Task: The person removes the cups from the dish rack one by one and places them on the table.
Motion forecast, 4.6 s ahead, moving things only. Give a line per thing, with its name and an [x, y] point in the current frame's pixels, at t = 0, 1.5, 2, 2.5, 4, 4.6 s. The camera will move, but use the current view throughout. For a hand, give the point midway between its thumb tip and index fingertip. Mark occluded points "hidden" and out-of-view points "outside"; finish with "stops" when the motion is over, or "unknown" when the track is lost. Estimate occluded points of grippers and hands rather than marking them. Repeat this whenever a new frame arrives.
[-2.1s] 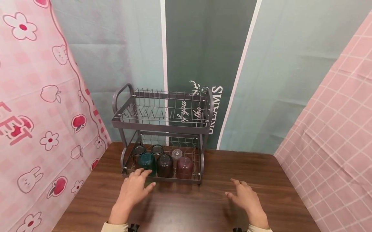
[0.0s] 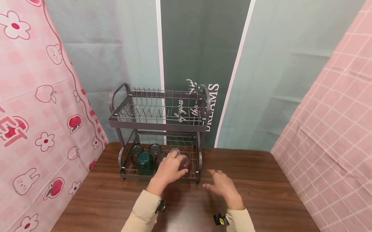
pink translucent cup: [185, 163] [189, 161] [193, 166] [196, 169] [202, 173] [209, 172]
left hand: [190, 165] [195, 159] [193, 161] [190, 163] [191, 172] [188, 173]
right hand: [210, 181] [208, 176] [209, 174] [216, 168] [215, 173] [217, 172]

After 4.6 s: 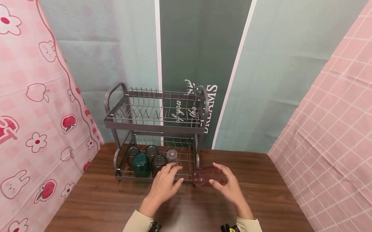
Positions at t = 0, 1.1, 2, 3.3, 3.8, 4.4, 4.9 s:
pink translucent cup: [207, 176] [211, 170] [208, 167] [206, 162] stops
left hand: [185, 175] [173, 164] [172, 160] [169, 162] stops
right hand: [215, 175] [217, 166] [212, 162] [209, 159] [209, 158] [209, 160] [211, 164]

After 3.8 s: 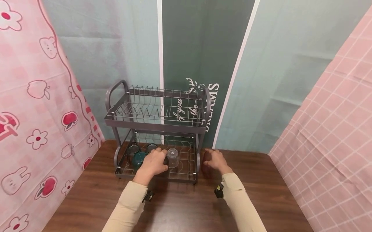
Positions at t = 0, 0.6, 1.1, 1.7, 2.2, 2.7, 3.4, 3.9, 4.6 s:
dark smoky cup: [164, 162] [163, 162] [164, 164] [168, 167] [172, 169] [176, 170] [179, 173] [181, 177] [182, 176]
left hand: [170, 161] [169, 158] [169, 160] [171, 163] [172, 165] [173, 168] [173, 171] stops
right hand: [209, 158] [210, 160] [211, 164] [209, 169] [208, 173] [205, 174] [201, 176] [195, 177] [195, 176]

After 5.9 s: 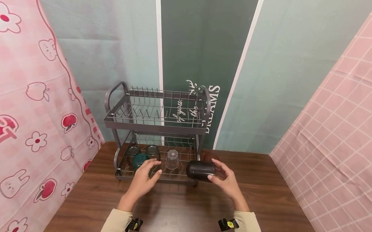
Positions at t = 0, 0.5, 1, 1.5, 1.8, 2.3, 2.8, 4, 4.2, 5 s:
dark smoky cup: [201, 170] [206, 168] [210, 167] [215, 167] [218, 169] [223, 170] [225, 172] [223, 166] stops
left hand: [164, 168] [160, 167] [155, 165] [150, 163] [150, 163] [149, 163] [149, 161] stops
right hand: [215, 170] [220, 167] [222, 166] [227, 167] [228, 166] [230, 167] [231, 167] [227, 163] stops

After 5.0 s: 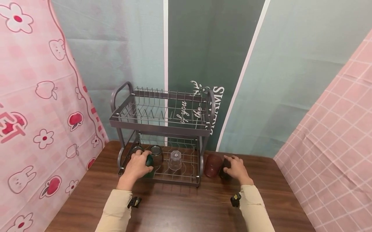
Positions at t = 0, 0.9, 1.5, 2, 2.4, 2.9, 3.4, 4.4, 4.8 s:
teal translucent cup: [149, 164] [150, 162] [152, 164] [153, 166] [155, 167] [160, 169] [165, 171] [172, 173] [176, 176]
left hand: [154, 161] [156, 158] [158, 160] [158, 161] [160, 163] [163, 166] [166, 168] [168, 169] [172, 171]
right hand: [229, 164] [233, 166] [230, 172] [226, 175] [222, 176] [217, 179] [212, 179] [202, 178] [197, 178]

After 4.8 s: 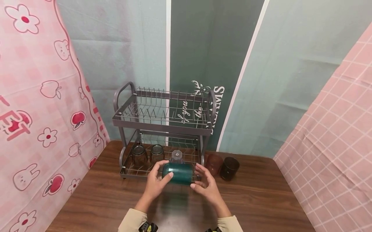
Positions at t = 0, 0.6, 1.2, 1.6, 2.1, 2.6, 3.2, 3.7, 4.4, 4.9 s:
teal translucent cup: [178, 173] [181, 175] [184, 173] [197, 172] [209, 172] [215, 174] [224, 177] [230, 178] [238, 179] [243, 178]
left hand: [174, 169] [177, 171] [176, 169] [176, 166] [176, 163] [179, 163] [179, 162] [180, 160] [184, 160] [186, 159]
right hand: [198, 176] [195, 176] [198, 174] [210, 171] [221, 171] [225, 171] [231, 174] [235, 175] [243, 175] [247, 173]

